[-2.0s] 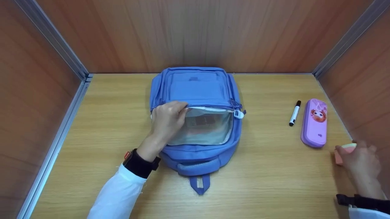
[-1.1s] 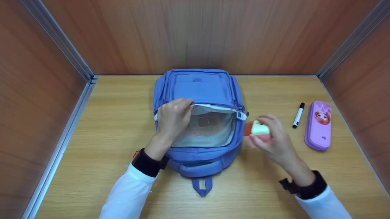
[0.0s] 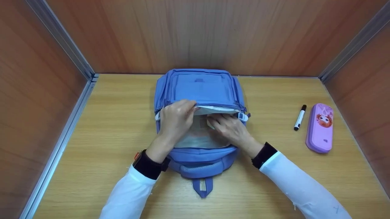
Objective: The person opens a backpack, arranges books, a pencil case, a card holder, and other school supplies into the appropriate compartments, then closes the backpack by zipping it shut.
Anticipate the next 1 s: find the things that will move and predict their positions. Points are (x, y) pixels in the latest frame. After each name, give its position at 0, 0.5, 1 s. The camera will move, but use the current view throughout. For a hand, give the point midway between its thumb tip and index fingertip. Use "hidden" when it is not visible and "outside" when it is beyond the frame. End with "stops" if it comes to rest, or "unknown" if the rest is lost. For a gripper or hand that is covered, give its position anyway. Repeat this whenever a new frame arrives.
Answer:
left hand: (195, 105) (196, 115) (194, 118)
right hand: (209, 120) (209, 117) (216, 129)

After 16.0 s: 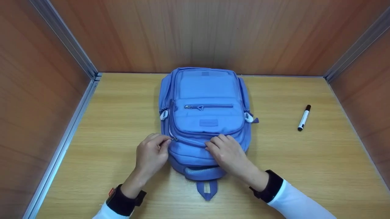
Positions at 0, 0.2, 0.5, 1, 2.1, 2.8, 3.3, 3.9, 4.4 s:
left hand: (167, 141) (159, 133) (159, 120) (160, 107) (169, 101) (168, 108) (166, 110) (165, 110) (163, 120)
right hand: (203, 146) (204, 146) (205, 146) (205, 147) (204, 147) (204, 147) (208, 133) (208, 139) (209, 138)

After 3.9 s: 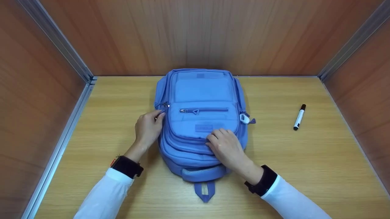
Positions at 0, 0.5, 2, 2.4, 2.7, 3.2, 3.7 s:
left hand: (161, 113) (159, 123) (209, 153) (209, 149) (197, 141) (185, 138) (184, 137)
right hand: (205, 141) (205, 140) (206, 140) (208, 143) (207, 145) (219, 144) (244, 132)

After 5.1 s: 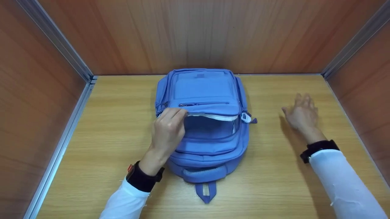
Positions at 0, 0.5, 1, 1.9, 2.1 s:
white marker with black cap: hidden (305, 115) (298, 104) (220, 128) (213, 119)
left hand: (183, 113) (184, 105) stops
right hand: (287, 100) (301, 124) (294, 109) (229, 127) (221, 128)

